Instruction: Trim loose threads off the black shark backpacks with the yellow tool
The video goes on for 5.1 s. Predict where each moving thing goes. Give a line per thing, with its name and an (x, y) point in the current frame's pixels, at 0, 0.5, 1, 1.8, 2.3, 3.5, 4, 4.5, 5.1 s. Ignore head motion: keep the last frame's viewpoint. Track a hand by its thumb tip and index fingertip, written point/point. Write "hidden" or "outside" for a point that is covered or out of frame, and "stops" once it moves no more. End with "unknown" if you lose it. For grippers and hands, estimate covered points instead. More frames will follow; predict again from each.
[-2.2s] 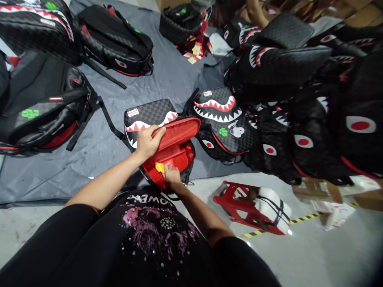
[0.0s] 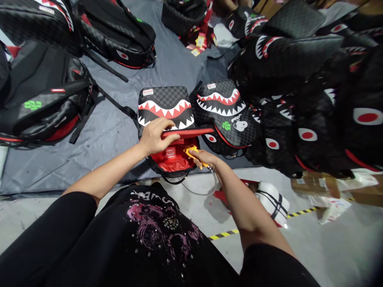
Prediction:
yellow air gun tool: (194, 154) (212, 147) (205, 147) (198, 157) (205, 168) hidden (301, 161) (190, 141) (153, 137)
black shark backpack: (166, 129) (167, 131) (168, 132) (170, 137) (173, 136) (208, 125) (251, 113) (244, 99) (244, 99)
black shark backpack: (43, 94) (43, 94) (43, 94) (43, 94) (43, 94) (43, 94) (43, 94) (43, 94) (33, 93)
right hand: (186, 150)/(192, 158) (191, 148)/(204, 149) (195, 154)/(207, 154) (195, 164)/(198, 161) (204, 172)/(203, 173) unknown

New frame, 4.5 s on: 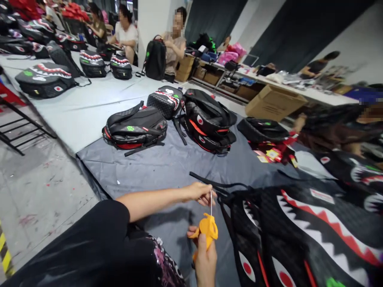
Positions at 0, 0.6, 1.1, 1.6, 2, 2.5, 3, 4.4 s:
yellow air gun tool: (207, 230) (176, 193) (191, 200) (211, 241) (196, 198) (182, 188) (189, 186) (239, 231)
black shark backpack: (135, 128) (138, 121) (150, 158) (169, 188) (168, 189) (167, 188) (165, 188) (170, 188)
left hand: (212, 184)/(213, 192) (141, 139)/(144, 128) (162, 187)/(165, 173) (150, 179)/(150, 171) (144, 170)/(149, 177) (142, 171)/(150, 181) (157, 185)/(156, 176) (174, 212)/(178, 201)
right hand: (201, 233)/(195, 229) (176, 187)/(172, 199) (192, 197)/(188, 205) (212, 236)/(212, 247) (194, 196)/(194, 206) (176, 192)/(178, 202) (188, 186)/(190, 197) (231, 234)/(231, 250)

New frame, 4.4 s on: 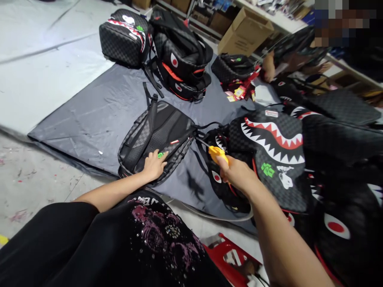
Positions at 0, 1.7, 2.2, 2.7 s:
yellow air gun tool: (218, 155) (164, 178) (165, 184) (167, 187)
black shark backpack: (157, 142) (160, 138) (160, 137) (164, 135)
left hand: (165, 162)/(166, 152) (133, 136)/(142, 146) (133, 135)/(143, 144) (138, 133)/(151, 144)
right hand: (212, 160)/(213, 171) (158, 180)/(164, 182) (161, 185)/(165, 189) (163, 190)/(164, 192)

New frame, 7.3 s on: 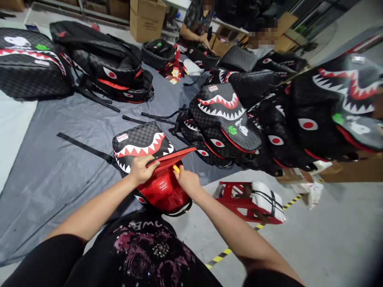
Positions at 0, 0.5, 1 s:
left hand: (157, 160)/(153, 164) (147, 151)/(145, 157) (152, 152)/(146, 160)

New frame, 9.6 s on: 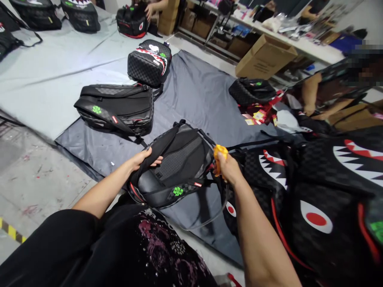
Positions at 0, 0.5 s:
yellow air gun tool: (220, 156) (188, 164)
right hand: (214, 155)/(210, 160) (182, 165)/(185, 168)

